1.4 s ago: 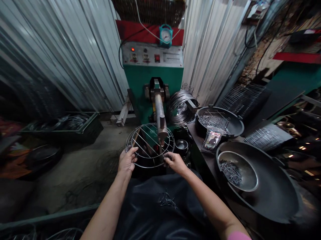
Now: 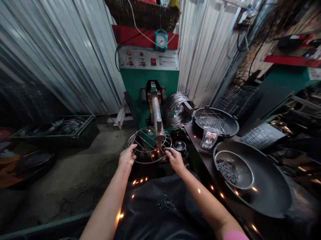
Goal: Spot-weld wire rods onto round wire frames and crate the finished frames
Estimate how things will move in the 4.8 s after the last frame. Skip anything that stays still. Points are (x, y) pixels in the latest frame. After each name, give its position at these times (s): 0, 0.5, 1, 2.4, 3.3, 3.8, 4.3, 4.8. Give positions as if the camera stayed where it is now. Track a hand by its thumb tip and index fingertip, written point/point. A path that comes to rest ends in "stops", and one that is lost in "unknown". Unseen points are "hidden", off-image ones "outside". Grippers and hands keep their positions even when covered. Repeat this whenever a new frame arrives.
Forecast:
short wire rod: hidden hidden (187, 179) (160, 158) (160, 154) (160, 152) hidden hidden
right hand: (166, 152)/(163, 151) (188, 184)/(183, 180) (190, 186)/(185, 179) (162, 159)/(160, 159) (161, 155)/(160, 154) (161, 152)/(160, 153) (171, 153)/(168, 152) (190, 186)/(187, 187)

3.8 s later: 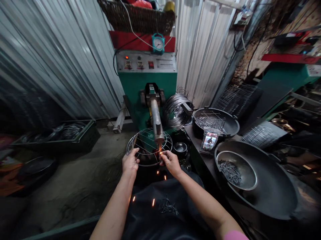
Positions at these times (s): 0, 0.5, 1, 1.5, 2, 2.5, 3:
round wire frame: (149, 147) (149, 149) (147, 151) (149, 154) (149, 153) (148, 153) (149, 147)
short wire rod: hidden hidden (192, 185) (175, 165) (161, 162) (161, 163) (161, 156)
left hand: (139, 148)/(133, 152) (134, 149)/(132, 154) (135, 155)/(130, 156) (138, 158)/(129, 162) (142, 158)/(133, 157) (139, 159)/(130, 158) (141, 152)/(133, 154)
right hand: (161, 155)/(160, 156) (172, 156)/(169, 154) (192, 188)/(190, 190) (177, 167)/(174, 166) (163, 164)/(160, 165) (162, 164)/(159, 164) (163, 157)/(161, 157)

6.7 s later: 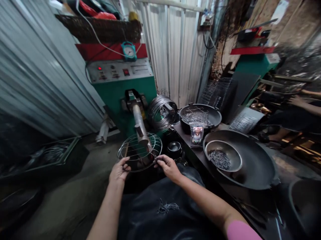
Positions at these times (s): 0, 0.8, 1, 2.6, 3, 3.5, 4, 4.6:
round wire frame: (140, 152) (139, 151) (139, 150) (135, 161) stops
left hand: (131, 157)/(123, 161) (132, 158)/(124, 160) (132, 157)/(125, 159) (124, 169)/(119, 174) (123, 169)/(118, 174) (123, 167)/(119, 172) stops
right hand: (158, 161)/(156, 161) (152, 159)/(150, 160) (151, 157)/(149, 159) (172, 210)/(171, 204) (177, 216)/(174, 210) (183, 196)/(180, 197) (184, 199)/(181, 202) (187, 189)/(184, 188)

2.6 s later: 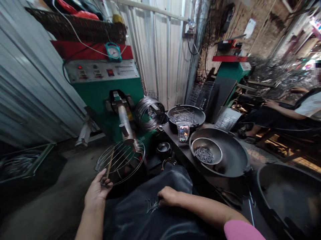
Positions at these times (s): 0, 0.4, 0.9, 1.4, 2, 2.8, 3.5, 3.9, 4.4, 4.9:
round wire frame: (121, 161) (120, 161) (121, 162) (121, 162) (121, 161) (121, 161) (121, 160) (122, 158) (123, 155) (121, 151)
short wire rod: hidden hidden hidden hidden hidden hidden hidden (169, 183) (142, 158) (136, 156)
right hand: (160, 206)/(160, 202) (165, 211)/(162, 206) (171, 192)/(168, 193) (171, 195)/(169, 198) (174, 185)/(171, 184) (171, 187)/(171, 185) (170, 189)/(171, 189) (171, 185)/(169, 187) (144, 160)/(143, 161) (138, 157)/(135, 158)

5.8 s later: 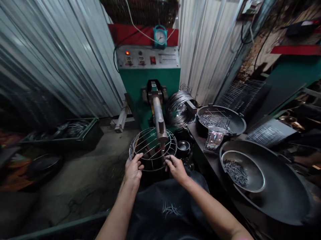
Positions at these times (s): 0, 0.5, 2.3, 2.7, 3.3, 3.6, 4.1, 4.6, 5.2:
short wire rod: hidden hidden (187, 183) (183, 190) (166, 162) (164, 157) (164, 157) (164, 157) (164, 154)
left hand: (144, 154)/(137, 155) (145, 150)/(138, 153) (139, 157)/(132, 162) (140, 158)/(133, 162) (142, 156)/(135, 158) (141, 154)/(134, 158) (140, 154)/(134, 157) (141, 154)/(134, 157) (142, 152)/(136, 155)
right hand: (165, 160)/(164, 160) (165, 155)/(164, 156) (190, 187)/(185, 183) (184, 195)/(186, 193) (166, 163)/(164, 162) (166, 158)/(164, 159) (166, 159)/(164, 159) (166, 158)/(165, 158) (166, 155)/(165, 156)

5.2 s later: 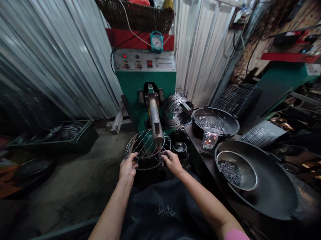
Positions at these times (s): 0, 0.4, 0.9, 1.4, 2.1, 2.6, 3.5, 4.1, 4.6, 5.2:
round wire frame: (148, 149) (149, 151) (148, 152) (148, 153) (146, 158) (148, 157) (146, 152) (147, 148) (147, 148) (149, 150)
short wire rod: hidden hidden hidden hidden (189, 193) (163, 162) (160, 160) (160, 155) (161, 155) hidden
left hand: (138, 152)/(132, 156) (138, 152)/(132, 157) (131, 152)/(130, 156) (135, 155)/(132, 156) (133, 161)/(129, 165) unknown
right hand: (162, 156)/(161, 156) (169, 155)/(166, 154) (190, 194)/(184, 189) (193, 194)/(190, 194) (190, 195)/(187, 195) (165, 164)/(163, 163) (162, 160)/(159, 160) (162, 155)/(160, 156) (162, 155)/(160, 156) (185, 173)/(182, 169)

